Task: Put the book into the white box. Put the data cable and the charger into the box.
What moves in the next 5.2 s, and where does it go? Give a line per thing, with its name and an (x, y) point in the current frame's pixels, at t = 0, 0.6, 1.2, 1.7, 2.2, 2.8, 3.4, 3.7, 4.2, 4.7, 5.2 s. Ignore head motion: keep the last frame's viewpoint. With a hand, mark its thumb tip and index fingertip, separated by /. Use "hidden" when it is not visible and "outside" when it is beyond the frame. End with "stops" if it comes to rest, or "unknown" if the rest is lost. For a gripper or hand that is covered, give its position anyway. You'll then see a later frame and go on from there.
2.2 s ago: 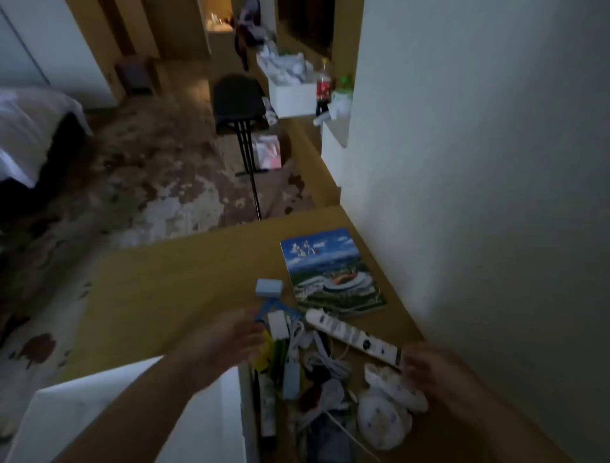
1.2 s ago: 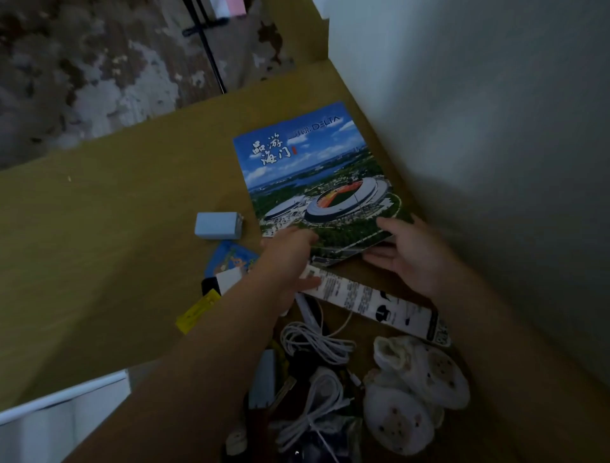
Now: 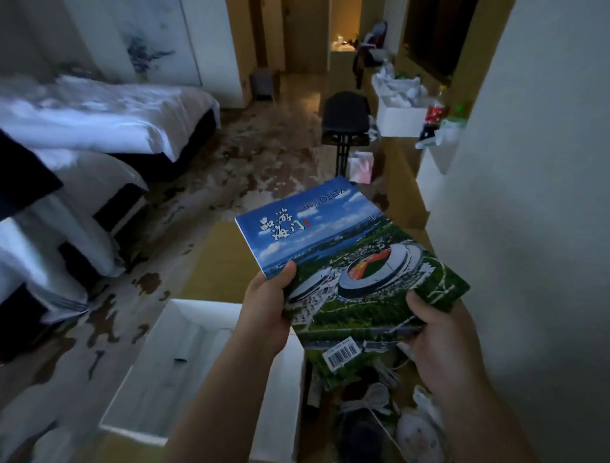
blue and green book with stadium cover: (348, 274) (220, 360) (234, 373) (225, 378) (218, 380) (229, 381) (227, 382) stops
coiled white data cable: (367, 401) (367, 401) (367, 401) (367, 401) (367, 401) (367, 401) (367, 401) (367, 401) (379, 400) (389, 401) (346, 374)
left hand: (296, 265)/(301, 262) (129, 399)/(131, 394) (152, 354)/(140, 341) (168, 359)/(153, 340) (160, 362)/(149, 344) (221, 376)/(213, 342) (224, 373)/(218, 341) (274, 345)/(270, 312) (363, 417)/(378, 393) (390, 404)/(383, 407) (354, 382)/(354, 399)
right hand: (405, 293)/(411, 278) (266, 332)/(269, 320) (278, 335)/(278, 319) (266, 352)/(281, 337) (252, 378)/(261, 328) (250, 370)/(276, 340) (257, 366)/(271, 336) (304, 355)/(301, 344) (394, 427)/(391, 438) (409, 382)/(398, 389) (392, 357)/(391, 368)

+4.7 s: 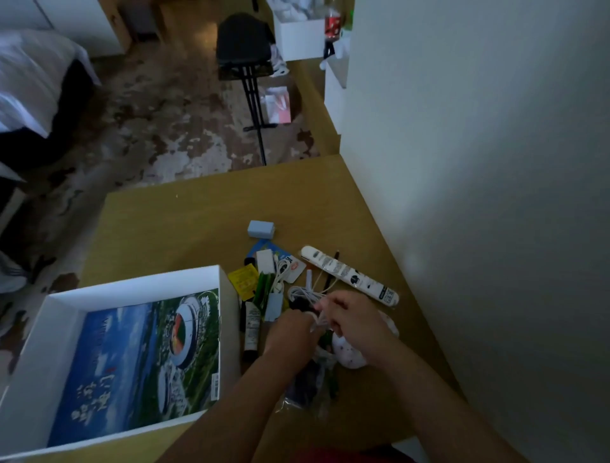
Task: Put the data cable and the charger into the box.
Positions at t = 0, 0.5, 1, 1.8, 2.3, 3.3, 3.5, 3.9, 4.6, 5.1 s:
coiled white data cable: (317, 321) (272, 312) (242, 320) (218, 301) (222, 297) (113, 334) (108, 343) (99, 361) (83, 393) (94, 401)
bunch of coiled white data cables: (301, 295) (301, 295) (302, 282) (278, 260) (291, 267) (146, 325) (123, 344) (121, 361) (70, 392) (86, 398)
left hand: (318, 324)/(313, 328) (277, 316)/(280, 331) (252, 325)/(260, 332) (224, 304)/(221, 309) (225, 304)/(224, 305) (96, 345)/(76, 331) (85, 378)/(60, 357) (74, 383)/(77, 362) (50, 371)/(46, 330) (59, 380)/(73, 358)
right hand: (325, 299)/(315, 309) (315, 282)/(315, 292) (308, 287)/(311, 294) (269, 273)/(277, 276) (282, 262)/(292, 272) (141, 312)/(141, 324) (105, 363)/(133, 344) (130, 355)/(159, 324) (91, 387)/(90, 379) (102, 374)/(134, 343)

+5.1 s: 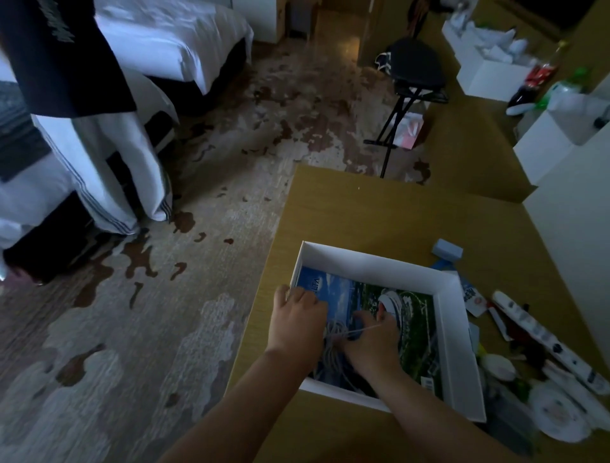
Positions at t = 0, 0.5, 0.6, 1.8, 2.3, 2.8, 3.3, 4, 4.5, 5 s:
coiled white data cable: (312, 351) (319, 362) (320, 364) hidden hidden (300, 331) stops
light blue charger: (474, 338) (474, 338) (474, 338) (474, 338) (474, 338) (474, 338) (467, 325) (551, 346) (497, 273) (485, 284)
white charger: (453, 283) (453, 283) (453, 283) (453, 283) (453, 283) (453, 283) (453, 283) (476, 266) (497, 250) (439, 268)
left hand: (311, 322)/(319, 307) (327, 326)/(329, 323) (327, 325)/(332, 318) (324, 326)/(338, 321) (335, 310)/(353, 293) (466, 293)/(478, 291) (477, 284)/(488, 283) (462, 284)/(451, 275) (493, 253)/(490, 236) (434, 268)/(433, 255)
right hand: (331, 331)/(350, 314) (375, 328)/(384, 314) (393, 320)/(408, 303) (348, 351)/(337, 325) (396, 322)/(384, 323) (518, 347)/(505, 341) (453, 322)/(468, 324) (541, 319)/(538, 325) (482, 262)/(489, 259) (439, 250)/(445, 252)

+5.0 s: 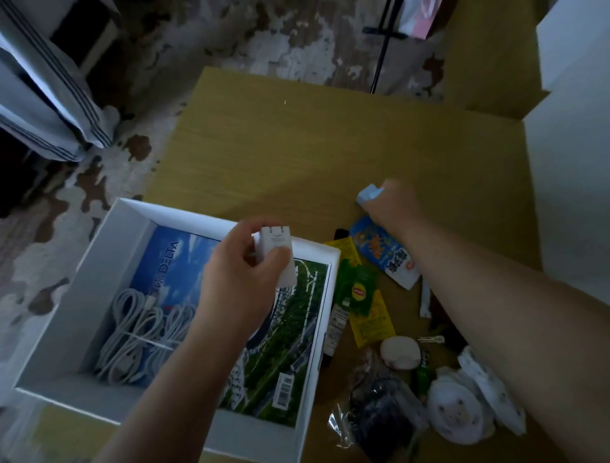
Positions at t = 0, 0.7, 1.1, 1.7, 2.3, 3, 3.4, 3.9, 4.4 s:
light blue charger: (384, 263) (260, 337) (242, 357) (250, 355) (222, 361) (230, 368) (213, 382) stops
light blue charger: (370, 196) (228, 312) (228, 339) (241, 346) (202, 365) (205, 363) (194, 368) (190, 372) (184, 375)
white charger: (276, 253) (190, 310) (179, 334) (164, 366) (162, 366) (148, 377) (145, 386) (153, 382) (155, 368)
left hand: (284, 247)/(284, 227) (212, 303)/(203, 278) (204, 343)/(187, 312) (150, 303)/(170, 289) (168, 320)/(188, 291) (150, 323)/(183, 312) (175, 341)/(202, 335) (178, 345)/(209, 333) (148, 310)/(172, 305)
right hand: (365, 199)/(377, 201) (222, 306)/(236, 301) (209, 355)/(240, 335) (218, 358)/(253, 321) (184, 351)/(224, 324) (241, 342)/(236, 324) (216, 357)/(222, 339) (216, 357)/(215, 340) (229, 326)/(224, 322)

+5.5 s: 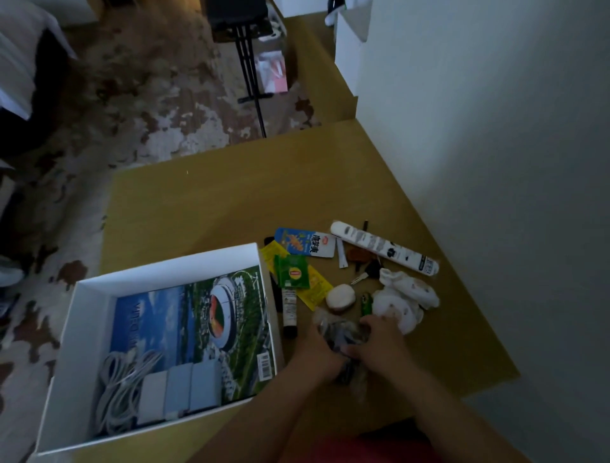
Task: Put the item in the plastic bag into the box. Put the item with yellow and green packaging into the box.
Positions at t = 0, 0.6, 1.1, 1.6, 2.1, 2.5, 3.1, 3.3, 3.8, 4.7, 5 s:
black item in clear plastic bag: (341, 344) (353, 303) (220, 302) (160, 309) (142, 319) (140, 319) (146, 322) stops
yellow and green tea packets: (294, 273) (294, 273) (294, 273) (294, 273) (294, 273) (294, 273) (294, 273) (294, 273) (294, 273) (303, 256) (306, 255)
left hand: (351, 349)/(341, 323) (364, 310)/(348, 289) (225, 294)/(216, 286) (47, 326)/(33, 306) (76, 338)/(66, 308) (75, 331)/(70, 307) (137, 272)/(140, 252) (225, 266)/(233, 251) (332, 307)/(329, 288) (317, 273)/(286, 258) (307, 273)/(301, 249)
right hand: (342, 344)/(359, 319) (346, 300)/(350, 270) (211, 285)/(221, 267) (147, 296)/(159, 293) (146, 308)/(162, 310) (136, 306)/(155, 298) (201, 266)/(197, 281) (274, 242)/(268, 248) (355, 313)/(368, 290) (322, 278)/(330, 271) (303, 270)/(304, 274)

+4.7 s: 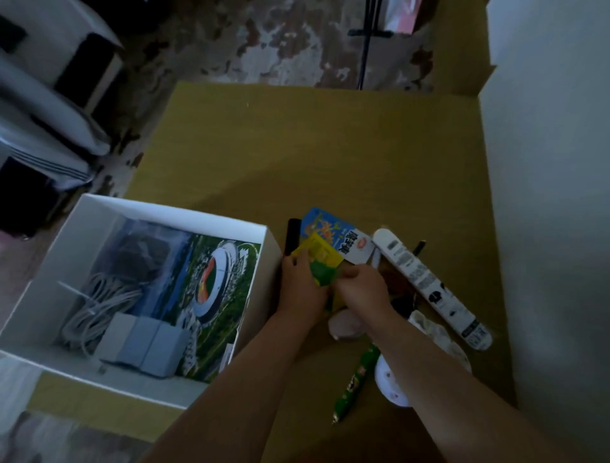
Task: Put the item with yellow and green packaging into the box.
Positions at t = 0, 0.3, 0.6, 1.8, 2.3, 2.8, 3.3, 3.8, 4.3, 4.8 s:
yellow and green tea packets: (321, 262) (325, 262) (339, 270) (208, 407) hidden hidden hidden hidden hidden hidden
left hand: (334, 281)/(308, 246) (321, 277)/(327, 246) (339, 283)/(316, 259) (252, 289)/(285, 305) outside/(197, 407) outside/(206, 414) outside/(238, 441) unknown
right hand: (338, 288)/(348, 287) (320, 270)/(320, 273) (341, 271)/(338, 271) (327, 299)/(302, 283) (116, 345)/(66, 302) (124, 353)/(110, 320) outside/(98, 275) unknown

